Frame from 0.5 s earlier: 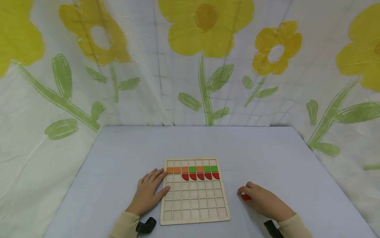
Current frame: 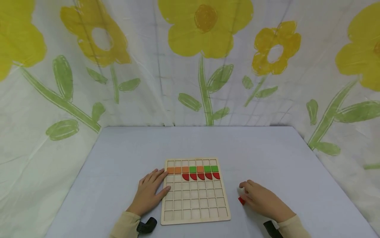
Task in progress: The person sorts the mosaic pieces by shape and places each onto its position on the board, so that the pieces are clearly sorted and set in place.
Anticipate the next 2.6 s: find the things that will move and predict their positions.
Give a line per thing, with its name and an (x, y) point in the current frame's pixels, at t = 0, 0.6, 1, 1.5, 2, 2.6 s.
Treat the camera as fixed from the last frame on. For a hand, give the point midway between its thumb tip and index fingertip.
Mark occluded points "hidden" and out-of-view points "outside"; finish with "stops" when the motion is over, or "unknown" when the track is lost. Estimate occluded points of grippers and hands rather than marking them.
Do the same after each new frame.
red quarter-circle mosaic piece: (242, 200) (240, 199) (240, 199) (226, 189) (192, 177) (178, 177)
right hand: (238, 195) (236, 200) (237, 203) (221, 192) (186, 179) (175, 180)

